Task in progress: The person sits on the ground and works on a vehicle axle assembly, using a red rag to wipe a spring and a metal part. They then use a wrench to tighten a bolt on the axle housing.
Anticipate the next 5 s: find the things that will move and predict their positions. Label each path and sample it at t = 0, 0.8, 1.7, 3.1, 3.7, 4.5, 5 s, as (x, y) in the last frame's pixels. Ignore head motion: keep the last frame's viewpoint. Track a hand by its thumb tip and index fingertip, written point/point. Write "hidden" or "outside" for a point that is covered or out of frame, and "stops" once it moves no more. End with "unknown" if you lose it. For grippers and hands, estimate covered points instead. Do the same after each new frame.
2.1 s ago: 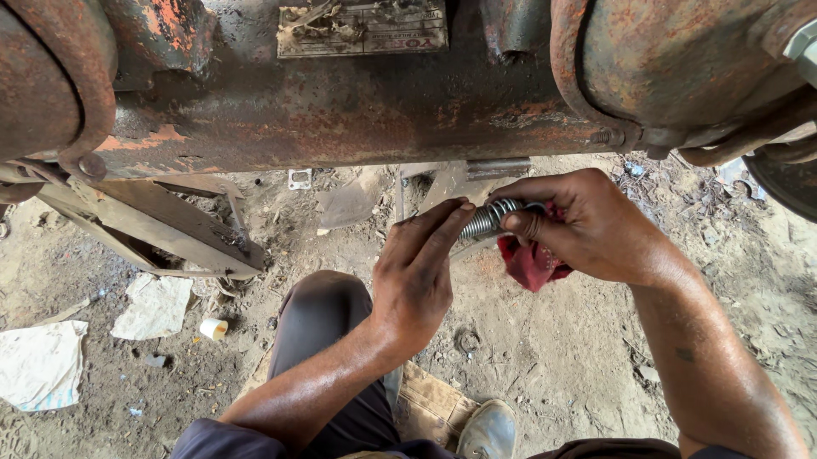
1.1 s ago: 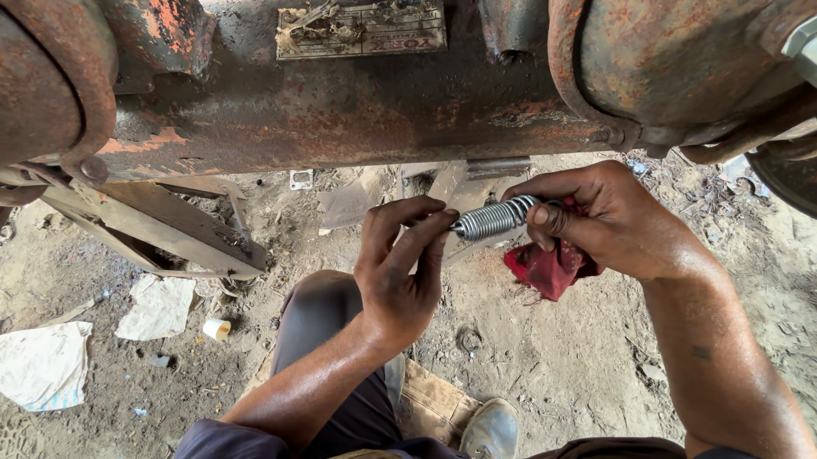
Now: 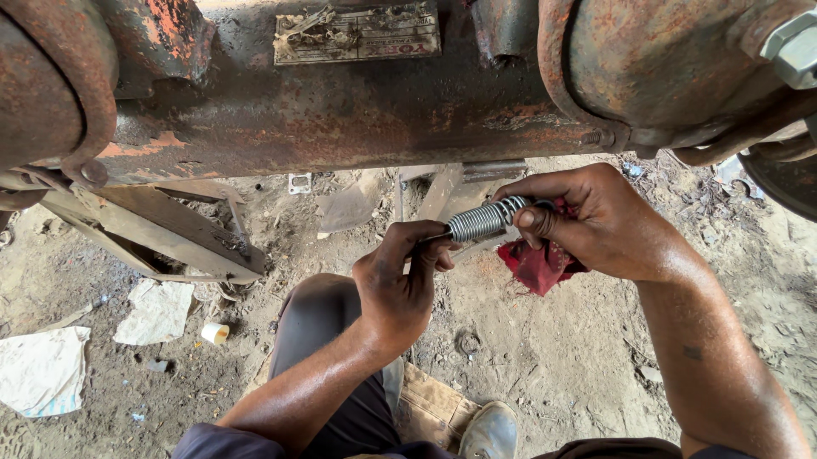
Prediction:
silver coil spring with hooked ends: (486, 219) (484, 211) (471, 215) (463, 209) stops
left hand: (435, 240)/(438, 230) (429, 230)/(435, 217) (412, 225)/(426, 214) (408, 220)/(413, 217) (421, 216)/(424, 214) (419, 221)/(423, 220) (410, 215)/(417, 213)
right hand: (517, 217)/(496, 200) (526, 209)/(492, 190) (511, 215)/(489, 201) (519, 212)/(512, 208) stops

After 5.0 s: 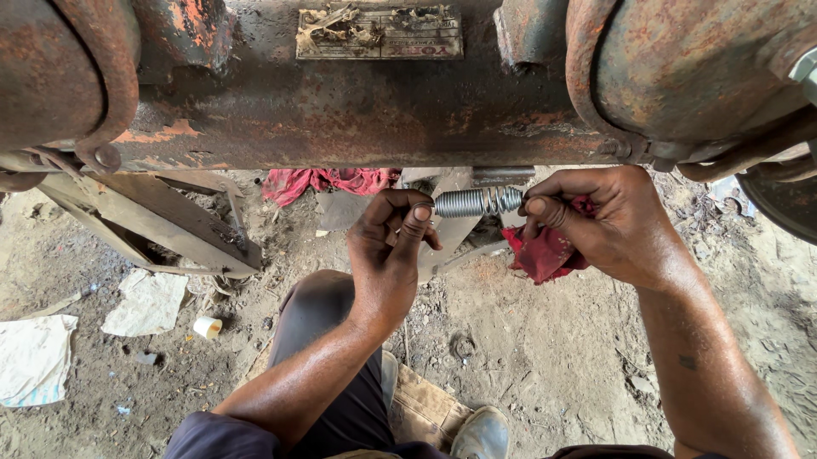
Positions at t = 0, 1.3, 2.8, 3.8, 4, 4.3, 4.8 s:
left hand: (423, 209)/(429, 207) (428, 214)/(432, 211) (427, 213)/(431, 211) (423, 207)/(430, 199) (438, 213)/(440, 200) (438, 213)/(445, 204) (436, 218)/(451, 208)

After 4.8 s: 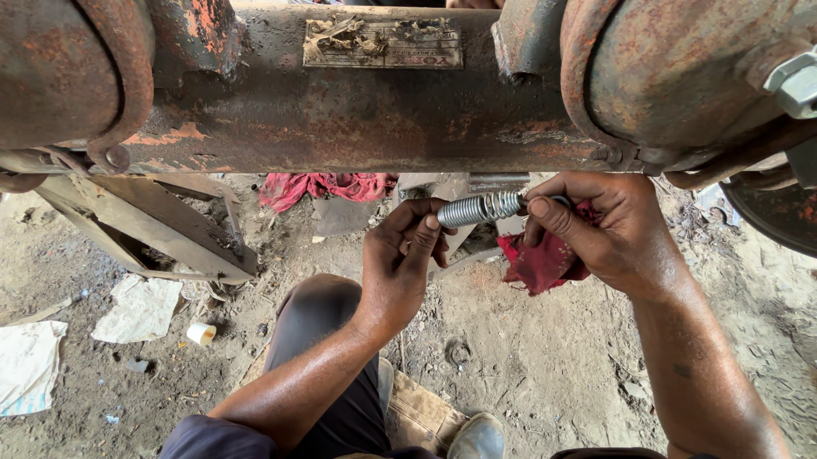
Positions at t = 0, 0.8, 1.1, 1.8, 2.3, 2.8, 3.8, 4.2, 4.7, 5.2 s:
silver coil spring with hooked ends: (480, 209) (483, 211) (486, 211) (484, 211) (484, 211) (480, 211) (483, 210) (484, 209) (480, 224) (478, 239)
left hand: (435, 222)/(449, 212) (443, 227)/(454, 214) (444, 227)/(455, 214) (445, 226)/(454, 213) (445, 228)/(454, 213) (439, 225)/(449, 209) (440, 224)/(449, 210) (443, 228)/(450, 208) (473, 250)/(467, 226) (465, 264)/(460, 232)
right hand: (535, 207)/(527, 209) (533, 201)/(529, 206) (536, 199)/(530, 203) (532, 199)/(529, 205) (533, 199)/(530, 206) (529, 203)/(525, 210) (530, 200)/(529, 206) (533, 197)/(530, 203) (526, 207)/(521, 209) (520, 231)/(523, 230)

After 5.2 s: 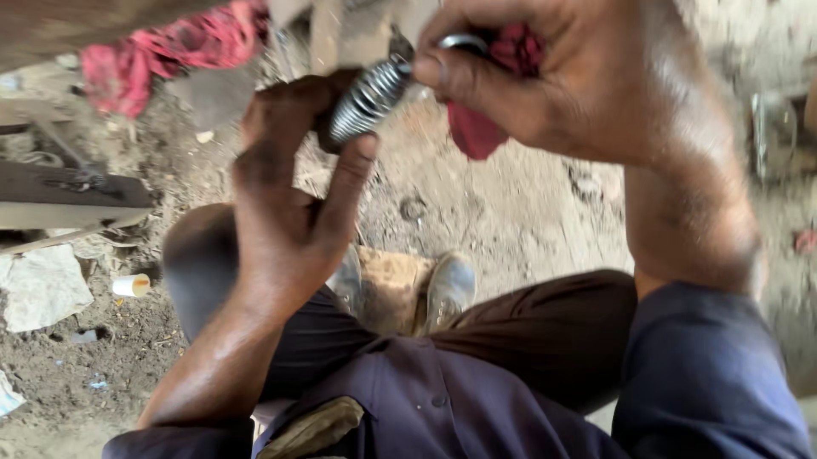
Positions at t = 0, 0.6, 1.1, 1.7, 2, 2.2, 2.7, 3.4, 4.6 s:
silver coil spring with hooked ends: (370, 99) (359, 136) (330, 127) hidden hidden hidden hidden hidden hidden
small dark red rag: (485, 108) (469, 120) (516, 99) outside outside hidden hidden hidden hidden
left hand: (366, 143)/(343, 93) (382, 152)/(362, 98) (345, 133)/(350, 85) unknown
right hand: (428, 70)/(434, 64) (387, 110)/(401, 99) (426, 82)/(445, 77) unknown

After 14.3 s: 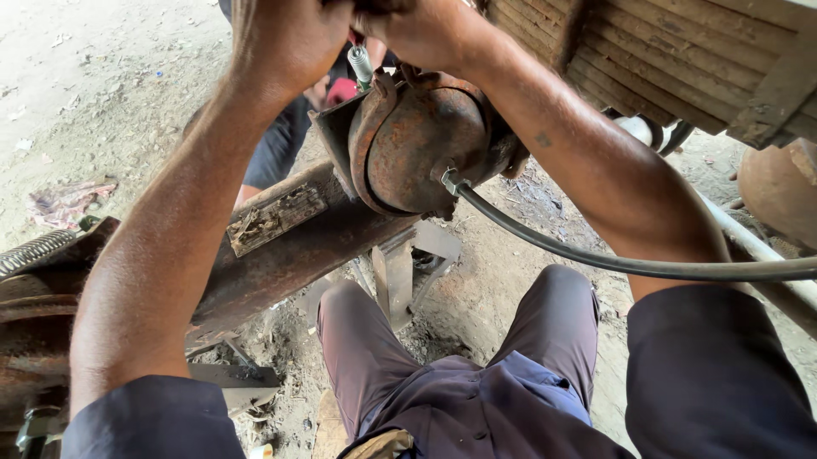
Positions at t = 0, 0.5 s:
right hand: (350, 20)/(344, 20) outside/(351, 10)

